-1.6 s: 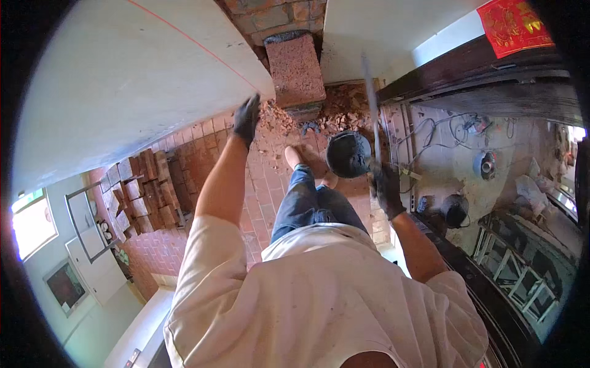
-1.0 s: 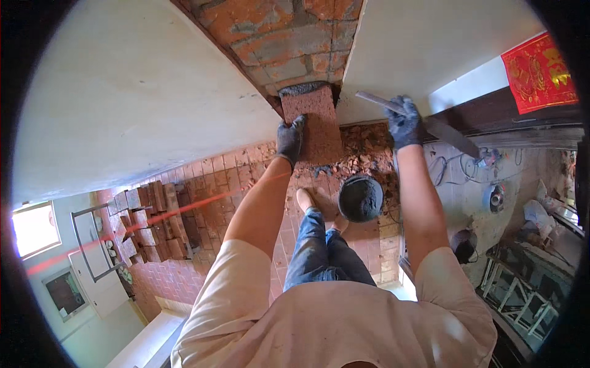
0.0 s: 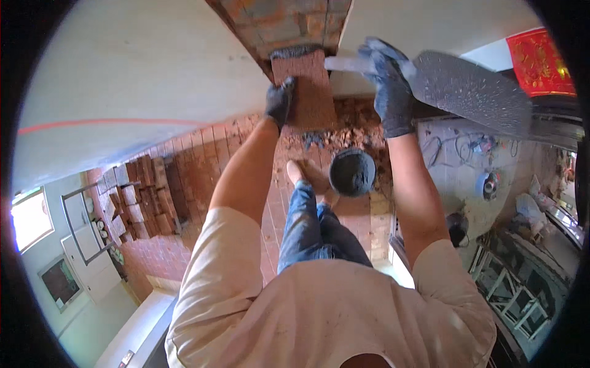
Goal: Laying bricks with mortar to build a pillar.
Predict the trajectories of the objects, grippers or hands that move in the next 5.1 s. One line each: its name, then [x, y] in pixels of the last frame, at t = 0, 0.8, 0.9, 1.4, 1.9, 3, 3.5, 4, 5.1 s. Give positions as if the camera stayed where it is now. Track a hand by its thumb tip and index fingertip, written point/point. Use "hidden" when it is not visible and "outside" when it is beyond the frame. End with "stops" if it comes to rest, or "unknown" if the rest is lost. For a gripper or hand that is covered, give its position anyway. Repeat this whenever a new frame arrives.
long-bladed steel brick trowel: [442, 85] [367, 113] [365, 110] [351, 148] [355, 155] [343, 223] [331, 212] [334, 193] [345, 128]
left hand: [291, 78]/[293, 81] [293, 78]/[296, 85] [296, 79]/[296, 85] [289, 93]/[287, 105] [290, 91]/[288, 103] [325, 93]/[338, 78] [325, 91]/[340, 79] [322, 90]/[332, 76] [249, 317]/[254, 316]
right hand: [378, 61]/[372, 51] [313, 102]/[316, 96] [312, 105]/[315, 99] [313, 109]/[300, 98] [323, 130]/[310, 120] [346, 191]/[344, 182] [336, 179]/[334, 174] [340, 217]/[343, 216] [373, 137]/[366, 126]

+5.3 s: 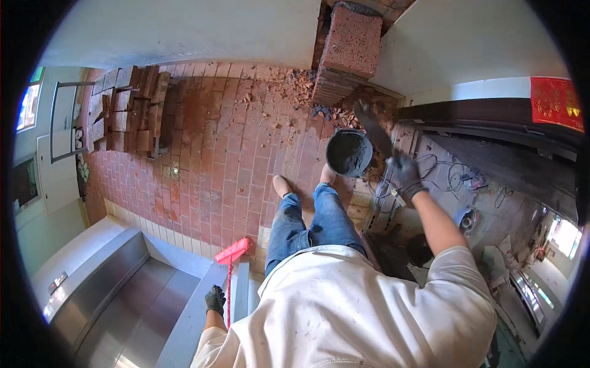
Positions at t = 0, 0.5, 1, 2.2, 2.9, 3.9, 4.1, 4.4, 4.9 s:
long-bladed steel brick trowel: [380, 138] [373, 98] [374, 103] [338, 125] [336, 127] [393, 53] [395, 49] [400, 43] [416, 111]
left hand: [214, 286]/[219, 287] [235, 277]/[240, 277] [237, 260]/[241, 262] [368, 55]/[384, 44] [369, 56]/[384, 44] [206, 154]/[203, 155] [210, 201]/[207, 206] [223, 207]/[220, 205] [234, 214]/[236, 210]
right hand: [388, 160]/[393, 158] [396, 110]/[397, 108] [390, 130]/[391, 116] [333, 157]/[330, 159] [343, 158]/[332, 163] [393, 78]/[373, 74] [395, 82]/[377, 75] [398, 93]/[380, 86] [390, 162]/[390, 155]

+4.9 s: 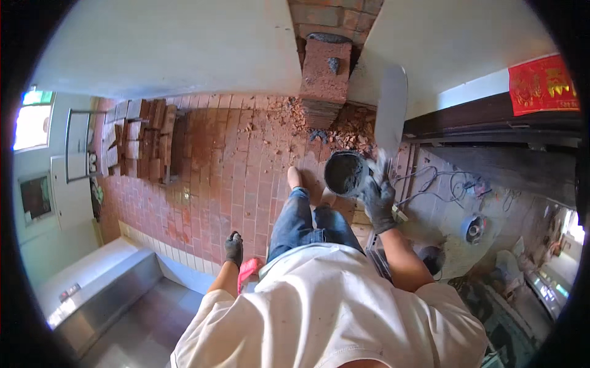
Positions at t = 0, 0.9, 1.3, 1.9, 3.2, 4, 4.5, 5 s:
long-bladed steel brick trowel: [389, 129] [292, 97] [294, 64] [288, 86] [344, 103] [292, 159] [302, 89] [301, 91]
left hand: [237, 234]/[239, 231] [189, 223]/[195, 223] [189, 212]/[193, 213] [188, 218]/[193, 219] [336, 74]/[337, 56] [168, 187]/[169, 192] [160, 192]/[166, 193] [162, 190]/[168, 192]
right hand: [368, 180]/[368, 173] [287, 126]/[290, 121] [291, 92]/[299, 80] [279, 146]/[293, 125] [351, 148]/[360, 136] [283, 200]/[296, 193] [295, 127]/[293, 133] [288, 131]/[290, 132]

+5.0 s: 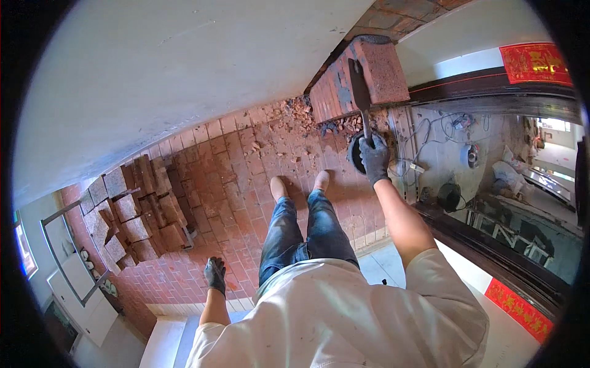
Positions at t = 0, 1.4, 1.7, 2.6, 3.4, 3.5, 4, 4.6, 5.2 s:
long-bladed steel brick trowel: [361, 97] [370, 92] [371, 98] [363, 89] [366, 120] [367, 117] [356, 122] [348, 103] [339, 93]
left hand: [211, 258]/[215, 256] [214, 255]/[219, 253] [216, 258]/[220, 257] [216, 262]/[221, 260] [219, 258]/[224, 256] [218, 256]/[224, 254] [219, 258]/[224, 257] [218, 272]/[223, 270] [220, 275]/[224, 274]
right hand: [363, 139]/[363, 139] [375, 132]/[374, 136] [375, 142]/[373, 141] [366, 128]/[364, 129] [370, 163]/[372, 159] [372, 160]/[373, 156] [365, 162]/[373, 152] [351, 142]/[356, 138] [341, 127]/[345, 124]

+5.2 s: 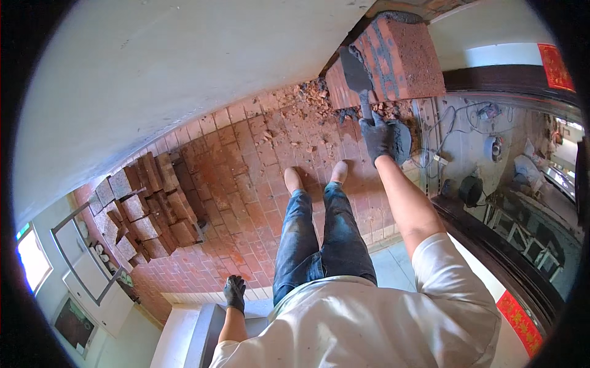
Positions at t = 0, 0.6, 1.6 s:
long-bladed steel brick trowel: [360, 80] [432, 150] [431, 138]
left hand: [230, 277]/[235, 275] [239, 251]/[243, 248] [369, 88]/[363, 92]
right hand: [362, 121]/[367, 117] [432, 209]/[443, 197] [442, 188]/[438, 188]

